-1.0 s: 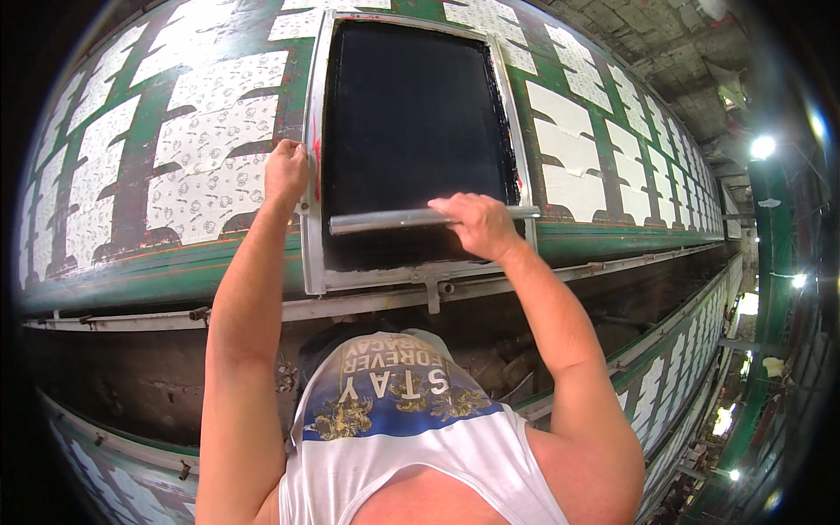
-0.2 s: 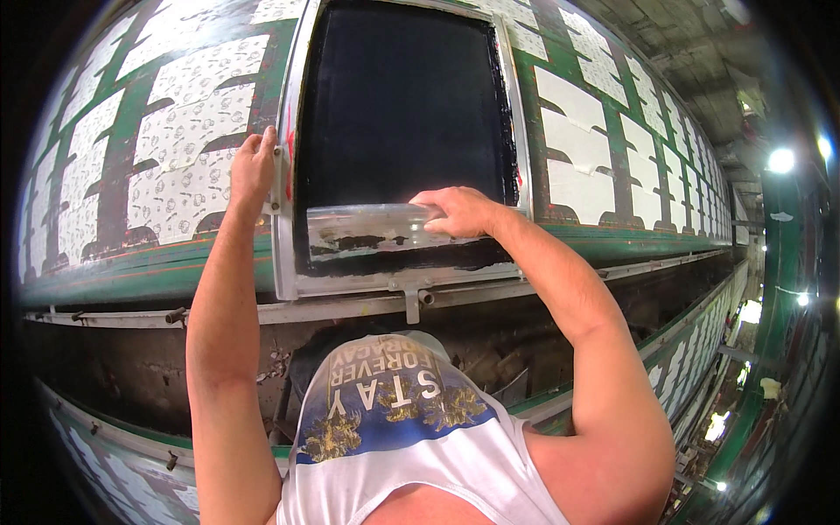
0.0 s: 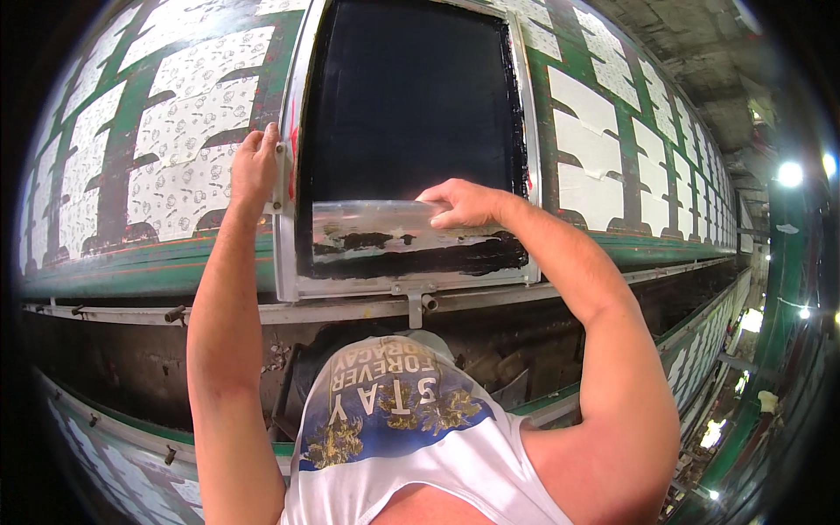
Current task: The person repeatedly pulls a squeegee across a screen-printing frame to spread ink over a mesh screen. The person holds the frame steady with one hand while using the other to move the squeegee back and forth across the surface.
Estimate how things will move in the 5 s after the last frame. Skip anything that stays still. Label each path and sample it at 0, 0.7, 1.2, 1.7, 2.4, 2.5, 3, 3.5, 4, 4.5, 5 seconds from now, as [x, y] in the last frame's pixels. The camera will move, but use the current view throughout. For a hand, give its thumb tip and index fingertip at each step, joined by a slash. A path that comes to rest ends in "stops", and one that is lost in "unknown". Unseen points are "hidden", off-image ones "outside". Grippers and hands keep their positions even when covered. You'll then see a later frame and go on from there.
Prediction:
metal squeegee: [409, 226] [433, 3] [429, 0] [429, 88] [426, 266] [422, 272] [427, 272] [478, 268] stops
aluminum screen-printing frame with black ink: [413, 129] [408, 127] [408, 128] [413, 134] [420, 133] [416, 132] [393, 111] [407, 115] [479, 126] [467, 117] [430, 113]
left hand: [272, 126]/[275, 139] [270, 158]/[266, 152] [269, 163]/[269, 159] [268, 153]/[266, 149] [274, 139]/[275, 124] [273, 137]/[273, 121] [261, 123]/[261, 117] [301, 135]/[291, 131] [397, 117]/[383, 108] [382, 112]/[370, 102] [288, 124]/[279, 114]
right hand: [434, 227]/[414, 211] [432, 13]/outside [442, 9]/outside [443, 94]/[428, 84] [437, 273]/[421, 258] [433, 283]/[417, 260] [444, 289]/[436, 277] [549, 302]/[552, 297] [566, 353]/[571, 350] [575, 331]/[581, 329] [529, 237]/[531, 229]

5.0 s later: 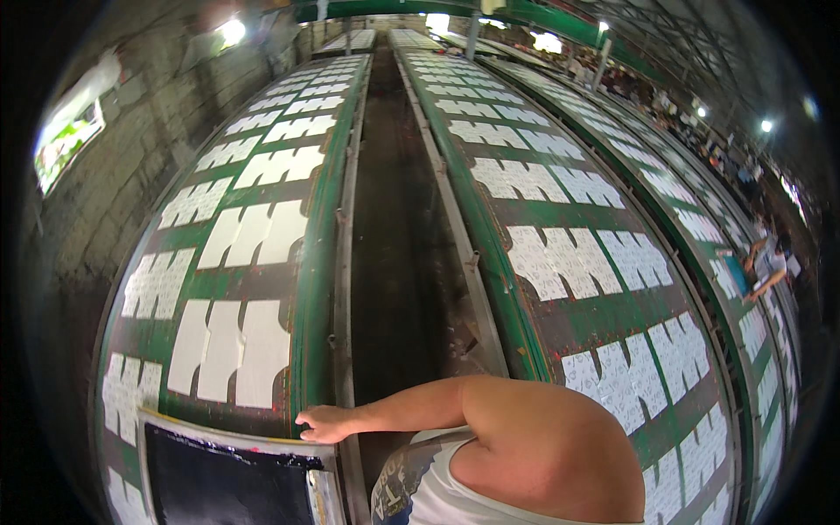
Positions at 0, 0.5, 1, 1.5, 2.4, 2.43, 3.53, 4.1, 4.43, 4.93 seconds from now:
metal squeegee: [323, 504] [323, 504] [318, 520] [307, 398] [320, 347] [320, 348] [291, 347] [296, 361] [294, 362] [173, 337]
aluminum screen-printing frame with black ink: [234, 483] [240, 511] [224, 491] [216, 389] [235, 343] [235, 343] [235, 355] stops
left hand: outside outside outside [217, 511]/[234, 510] [229, 462]/[242, 464] [229, 461]/[242, 464] [230, 439]/[235, 446] [229, 444]/[236, 451] [231, 445]/[241, 453] [249, 451]/[248, 453]
right hand: [303, 437]/[301, 422] [297, 434]/[309, 435] [281, 410]/[293, 417] [290, 313]/[292, 314] [320, 280]/[313, 278] [322, 281]/[315, 279] [298, 339]/[281, 351] [298, 343]/[282, 357] [293, 344]/[286, 361] [184, 333]/[170, 341]

